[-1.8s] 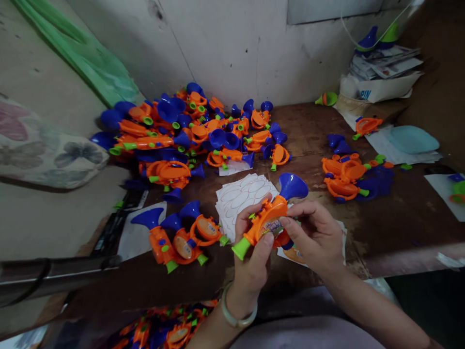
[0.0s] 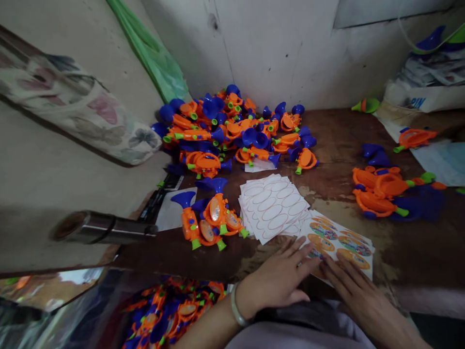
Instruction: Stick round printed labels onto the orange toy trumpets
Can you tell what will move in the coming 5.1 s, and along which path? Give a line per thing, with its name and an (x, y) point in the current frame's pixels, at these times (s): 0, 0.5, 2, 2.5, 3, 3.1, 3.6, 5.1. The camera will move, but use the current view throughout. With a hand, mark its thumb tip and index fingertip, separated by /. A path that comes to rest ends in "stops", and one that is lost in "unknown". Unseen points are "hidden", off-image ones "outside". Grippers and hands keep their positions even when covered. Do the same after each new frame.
orange toy trumpet: (254, 154) (254, 154) (254, 154) (254, 154) (254, 154) (254, 154) (254, 154) (282, 208)
sheet of oval printed labels: (336, 248) (340, 285) (322, 256) (320, 251) (317, 242) (307, 227) (306, 240) (280, 203)
left hand: (310, 304)/(320, 259) (292, 222)/(299, 231) (311, 248)/(311, 259) (306, 238)/(297, 265) (282, 211)/(281, 220) (279, 207)/(277, 214) (299, 217)/(293, 225) (287, 210)/(287, 208)
right hand: (344, 287)/(318, 269) (377, 302)/(353, 298) (314, 244)/(305, 241) (320, 246)/(308, 239) unknown

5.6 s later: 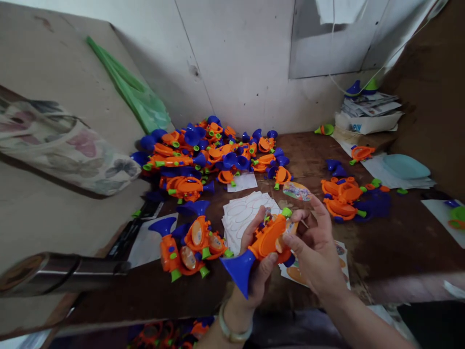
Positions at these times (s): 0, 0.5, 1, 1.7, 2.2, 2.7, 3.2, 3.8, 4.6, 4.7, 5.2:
orange toy trumpet: (263, 229) (269, 238) (269, 237) (265, 239) (265, 241) (265, 243) (283, 226) (259, 238) (260, 234) stops
orange oval label: (286, 238) (284, 241) (281, 241) (274, 246) (273, 247) (273, 248) (282, 231) hidden hidden hidden hidden
colourful oval label: (296, 191) (298, 196) (297, 198) (305, 194) (301, 193) (298, 193) (311, 185) (286, 246) (282, 240) (282, 240) (276, 245)
right hand: (284, 233)/(305, 196) (278, 241)/(307, 206) (276, 241)/(305, 204) (282, 231)/(310, 205) unknown

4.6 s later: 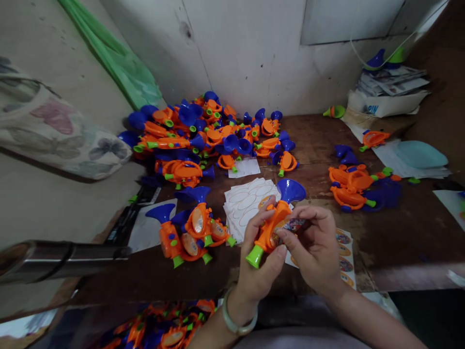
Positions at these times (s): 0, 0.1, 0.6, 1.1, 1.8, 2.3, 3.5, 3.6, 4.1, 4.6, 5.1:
orange toy trumpet: (272, 228) (273, 228) (271, 227) (271, 230) (180, 221) (179, 231) stops
sheet of oval printed labels: (256, 203) (256, 203) (256, 203) (256, 203) (266, 224) (269, 216) (256, 239) (257, 231) (251, 217) (256, 225) (257, 206)
colourful oval label: (288, 229) (288, 229) (281, 234) (275, 239) (220, 235) (175, 232) stops
colourful oval label: hidden hidden hidden hidden (262, 234) hidden (266, 242) (266, 243) (270, 289) (304, 236) (274, 254)
orange oval label: hidden hidden hidden hidden (269, 244) hidden (280, 250) (281, 251) (271, 235) (276, 240) (266, 236)
left hand: (285, 244)/(274, 214) (283, 242)/(274, 214) (280, 244)/(273, 217) (277, 248)/(270, 219) (206, 232)/(201, 212) (272, 252)/(273, 230) (261, 233)/(258, 213) (261, 231)/(256, 213) (244, 213)/(240, 207) (251, 218)/(245, 211) (254, 207)/(249, 205)
right hand: (280, 229)/(298, 220) (279, 229)/(298, 220) (285, 223)/(293, 222) (285, 215)/(300, 201) (283, 223)/(285, 204) (283, 216)/(283, 204) (275, 232)/(275, 231) (278, 229)/(275, 227) (289, 269)/(275, 281) (287, 227)/(286, 221) (284, 263)/(272, 271)

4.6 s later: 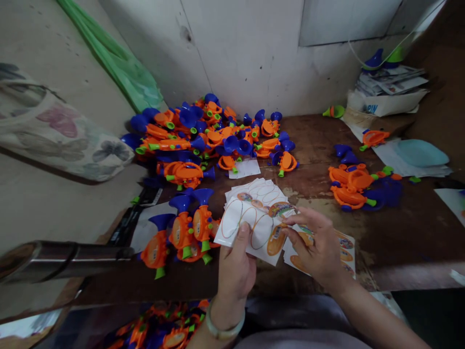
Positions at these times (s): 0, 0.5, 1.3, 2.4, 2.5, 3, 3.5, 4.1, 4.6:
orange toy trumpet: (287, 162) (287, 162) (293, 161) (269, 224) (269, 223) (270, 220) (268, 221) (263, 222) (262, 220)
sheet of oval printed labels: (254, 223) (256, 205) (251, 200) stops
colourful oval label: (304, 235) (273, 253) (314, 134) (316, 169) (314, 170) (307, 171) (303, 172) (307, 172) (317, 178)
orange oval label: (276, 239) (266, 235) hidden (282, 228) (282, 227) (280, 227) (279, 226) (272, 229) (271, 229)
left hand: (250, 217)/(245, 211) (254, 207)/(250, 205) (262, 215)/(267, 201) (285, 247)/(264, 213) (288, 245)/(264, 212) (279, 230)/(260, 212) (275, 233)/(259, 213) (268, 238)/(253, 218) (263, 236)/(250, 219)
right hand: (286, 227)/(285, 220) (283, 262)/(272, 270) (284, 171)/(317, 138) (282, 222)/(328, 181) (281, 222)/(326, 181) (282, 222)/(319, 181) (279, 222)/(314, 183) (283, 214)/(322, 185) (284, 218)/(335, 189)

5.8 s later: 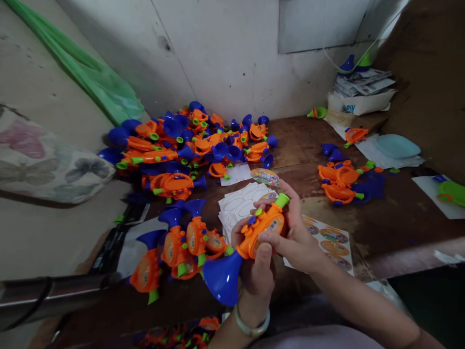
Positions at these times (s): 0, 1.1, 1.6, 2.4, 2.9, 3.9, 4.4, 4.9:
orange toy trumpet: (195, 236) (195, 236) (195, 236) (195, 236) (195, 236) (196, 236) outside hidden
orange toy trumpet: (174, 246) (174, 246) (174, 246) (174, 246) (174, 246) (183, 247) hidden hidden
orange toy trumpet: (262, 231) (250, 231) (254, 231) (253, 232) (254, 237) (157, 287) hidden hidden
bunch of labelled toy trumpets: (182, 269) (182, 269) (182, 269) (182, 269) (182, 269) (186, 270) outside hidden
colourful oval label: (266, 177) (263, 238) (264, 235) (265, 239) (262, 240) (157, 294) hidden hidden
left hand: (261, 239)/(251, 223) (259, 243)/(242, 218) (263, 249)/(243, 221) (255, 245)/(245, 226) (259, 250)/(247, 233) (116, 284)/(154, 264) unknown
right hand: (258, 234)/(275, 182) (267, 223)/(277, 221) (264, 235)/(277, 224) (268, 231)/(273, 228) (267, 220)/(270, 221) (193, 253)/(197, 221) outside (238, 282)/(225, 270)

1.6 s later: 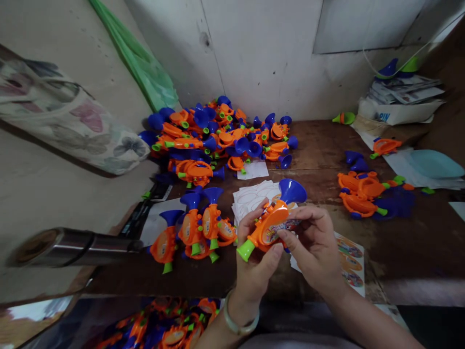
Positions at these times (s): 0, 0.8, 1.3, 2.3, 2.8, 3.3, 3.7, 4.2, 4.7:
orange toy trumpet: (211, 221) (211, 221) (211, 221) (211, 222) outside hidden hidden hidden hidden
orange toy trumpet: (270, 226) (269, 226) (270, 232) (173, 260) hidden hidden hidden hidden hidden
bunch of labelled toy trumpets: (196, 250) (196, 250) (196, 250) (199, 251) outside hidden hidden hidden hidden
sheet of oval printed labels: (260, 198) (260, 198) (260, 198) (260, 198) (260, 198) (260, 198) (276, 219) (271, 239) (279, 214)
colourful oval label: (280, 231) (281, 235) (277, 235) (172, 266) hidden hidden hidden hidden hidden
left hand: (278, 244)/(260, 214) (270, 239)/(261, 219) (273, 244)/(264, 226) (142, 250)/(171, 240) unknown
right hand: (279, 231)/(295, 222) (283, 228)/(291, 226) (284, 217)/(287, 219) (206, 236)/(212, 208) outside/(125, 343) (244, 273)/(233, 259) (295, 232)/(280, 228) (299, 239)/(284, 239) (277, 143)/(278, 136)

